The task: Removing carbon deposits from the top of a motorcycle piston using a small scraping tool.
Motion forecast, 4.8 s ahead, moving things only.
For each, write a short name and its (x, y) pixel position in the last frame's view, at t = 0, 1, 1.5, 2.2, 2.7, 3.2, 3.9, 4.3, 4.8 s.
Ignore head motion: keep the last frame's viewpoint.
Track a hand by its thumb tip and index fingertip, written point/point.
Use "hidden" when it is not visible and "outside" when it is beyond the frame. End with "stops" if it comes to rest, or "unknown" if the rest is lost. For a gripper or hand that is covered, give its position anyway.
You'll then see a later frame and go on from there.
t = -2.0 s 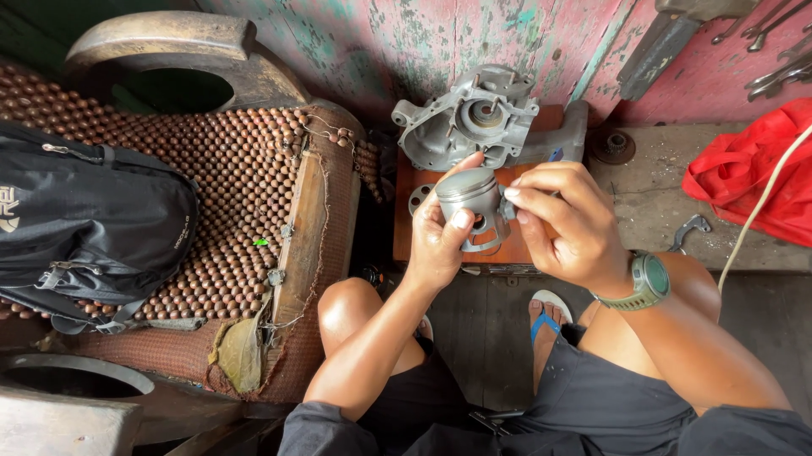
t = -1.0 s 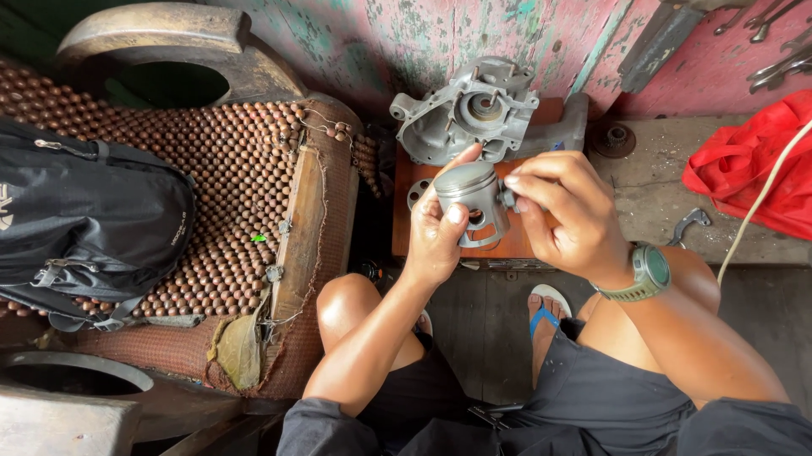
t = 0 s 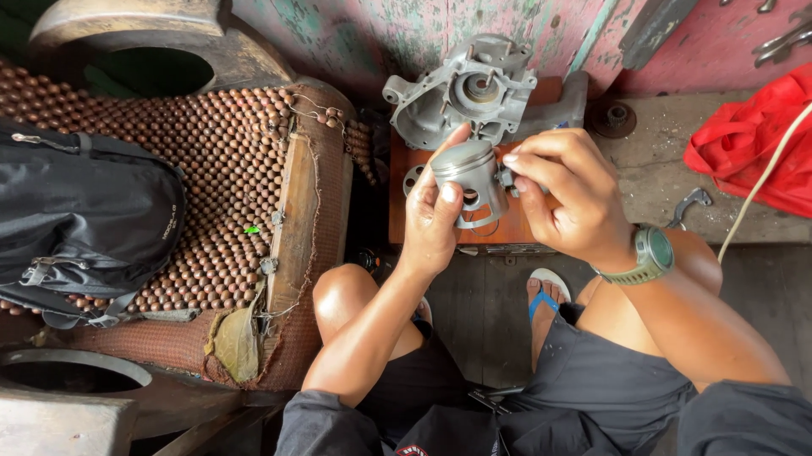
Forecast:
right hand: (523, 173)/(507, 159) (523, 172)/(508, 161) (516, 194)/(502, 183) (516, 192)/(500, 181) (525, 175)/(507, 163) (514, 196)/(498, 185) (516, 189)/(501, 178) (519, 181)/(504, 168) (512, 195)/(497, 181)

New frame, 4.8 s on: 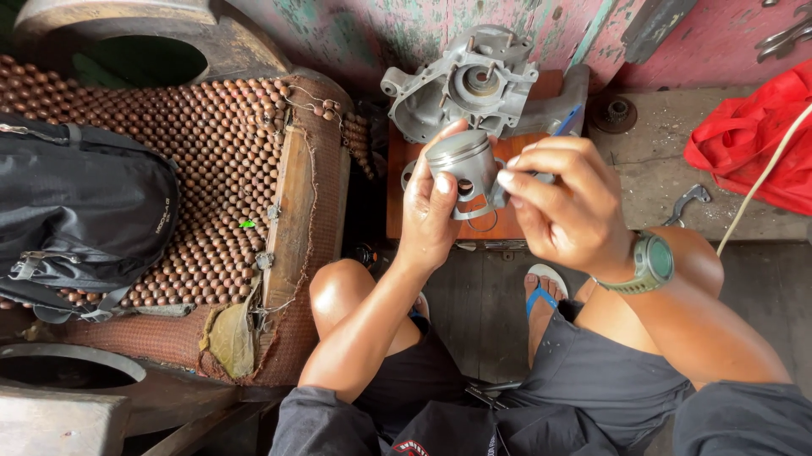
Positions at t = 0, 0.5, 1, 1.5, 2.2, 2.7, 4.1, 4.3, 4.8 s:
thin blue scraper blade: (540, 151) (543, 146) (541, 150) (556, 138) (549, 137) (542, 147) (551, 141) (551, 138) (545, 150)
left hand: (446, 176)/(459, 122) (440, 175)/(456, 123) (437, 170)/(455, 121) (444, 172)/(458, 121) (432, 171)/(449, 126) (429, 167)/(455, 125) (438, 173)/(460, 134) (433, 173)/(455, 135) (463, 182)/(472, 130)
right hand: (514, 191)/(498, 177) (516, 181)/(500, 172) (511, 191)/(494, 183) (517, 173)/(501, 171) (516, 174)/(500, 167) (510, 187)/(493, 186) (519, 172)/(503, 165) (523, 164)/(505, 165) (525, 175)/(511, 167)

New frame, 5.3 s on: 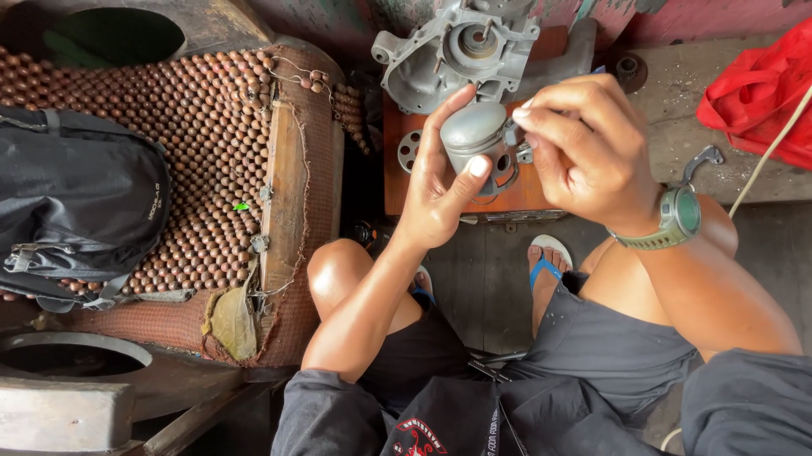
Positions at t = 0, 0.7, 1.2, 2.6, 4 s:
silver motorcycle piston: (478, 144) (477, 141) (472, 143) (457, 153) (456, 153)
thin blue scraper blade: (556, 103) (553, 112) (565, 102) (565, 148) (560, 160)
left hand: (482, 160)/(471, 93) (505, 169)/(469, 96) (508, 165)/(469, 102) (488, 168)/(453, 110) (473, 174)/(452, 112)
right hand: (537, 121)/(521, 114) (533, 142)/(512, 137) (535, 128)/(521, 123) (527, 168)/(505, 145) (519, 173)/(497, 161)

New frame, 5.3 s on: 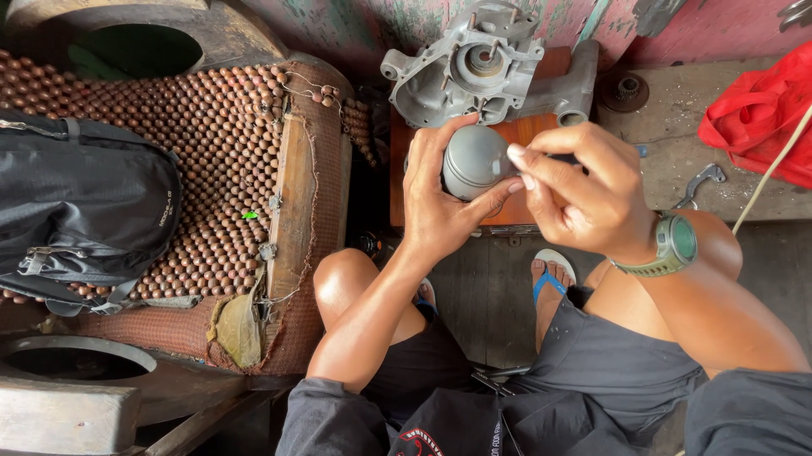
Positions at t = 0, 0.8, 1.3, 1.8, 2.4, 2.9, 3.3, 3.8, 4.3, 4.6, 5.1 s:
silver motorcycle piston: (476, 163) (477, 165) (478, 166) (475, 166) (472, 165) (471, 164) (474, 163) (494, 179) (470, 161) (491, 177) (474, 162)
thin blue scraper blade: (568, 161) (568, 162) (572, 158) (569, 166) (566, 167) (575, 148) (568, 161) (584, 145) (569, 157) (577, 156) (573, 161)
left hand: (520, 181)/(474, 118) (519, 182)/(477, 119) (518, 180)/(473, 116) (511, 182)/(468, 122) (512, 182)/(467, 120) (513, 176)/(466, 116) (510, 180)/(470, 119) (515, 191)/(511, 138) (504, 172)/(466, 119) (512, 187)/(510, 135) (505, 174)/(470, 123)
right hand: (535, 168)/(513, 150) (532, 183)/(512, 156) (533, 168)/(517, 158) (533, 179)/(515, 173) (533, 181)/(512, 175) (536, 159)/(515, 155) (527, 176)/(504, 179) (539, 157)/(515, 157) (527, 172)/(506, 172) (530, 170)/(509, 172) (529, 179)/(506, 182)

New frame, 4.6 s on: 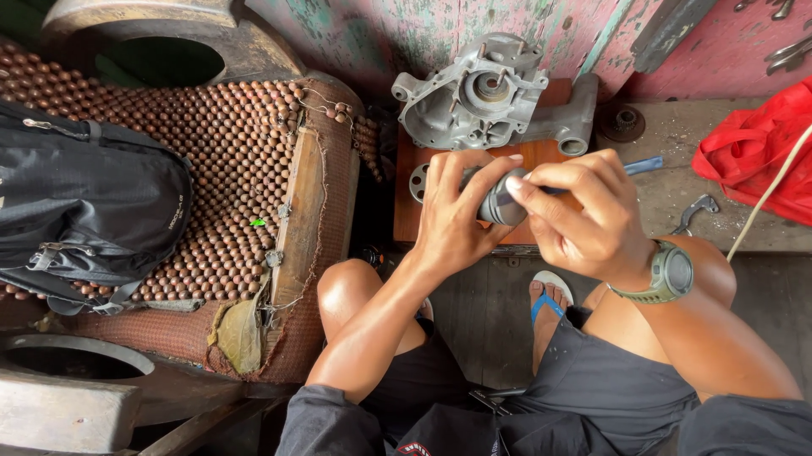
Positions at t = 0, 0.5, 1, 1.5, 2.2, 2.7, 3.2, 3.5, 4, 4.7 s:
silver motorcycle piston: (497, 195) (482, 180) (504, 200) (503, 197) (497, 190) (491, 189) (506, 204) (487, 186) (504, 204) (507, 206)
thin blue scraper blade: (580, 179) (575, 183) (592, 168) (579, 189) (578, 190) (595, 175) (596, 172) (594, 179) (603, 170) (599, 172)
left hand: (517, 206)/(517, 157) (511, 193)/(481, 144) (527, 211)/(514, 160) (528, 211)/(520, 159) (523, 201)/(502, 151) (523, 201)/(490, 150) (522, 213)/(518, 168) (520, 198)/(487, 148) (527, 213)/(516, 164) (528, 214)/(521, 168)
right hand: (535, 190)/(516, 191) (534, 198)/(513, 200) (555, 173)/(530, 165) (527, 198)/(509, 201) (535, 205)/(511, 208) (551, 189)/(530, 185) (551, 180)/(531, 181) (551, 191)/(529, 191) (562, 173)/(539, 169) (558, 176)/(536, 172)

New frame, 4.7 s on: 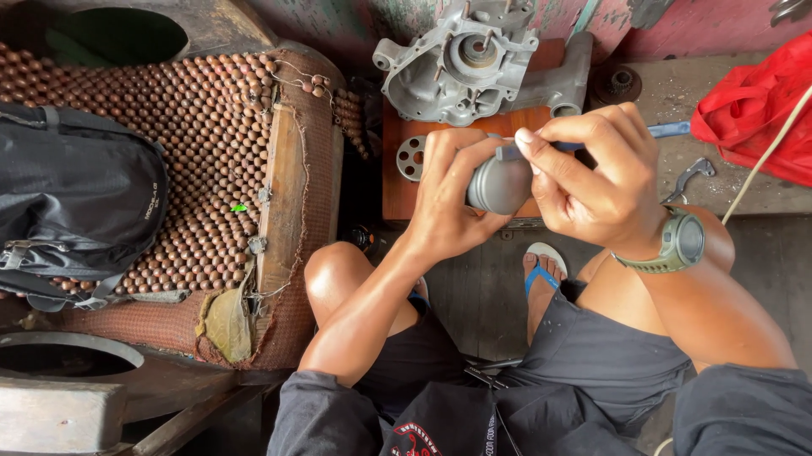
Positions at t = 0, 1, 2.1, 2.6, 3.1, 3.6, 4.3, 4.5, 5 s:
silver motorcycle piston: (495, 181) (477, 166) (488, 169) (479, 170) (496, 183) (471, 158) (479, 169) (475, 159) (500, 186)
thin blue scraper blade: (593, 141) (594, 143) (575, 160) (596, 142) (586, 145) (587, 150) (599, 138) (585, 152) (598, 138)
left hand: (518, 188)/(508, 140) (518, 179)/(478, 121) (511, 186)/(495, 134) (518, 189)/(485, 135) (521, 194)/(506, 145) (496, 180)/(467, 123) (517, 183)/(480, 133) (503, 176)/(472, 126) (521, 194)/(505, 146)
right hand: (548, 147)/(524, 143) (547, 150)/(525, 148) (517, 194)/(495, 179) (550, 161)/(525, 144) (537, 165)/(507, 149) (534, 173)/(509, 157) (550, 156)/(525, 137) (527, 175)/(504, 165) (552, 150)/(524, 137)

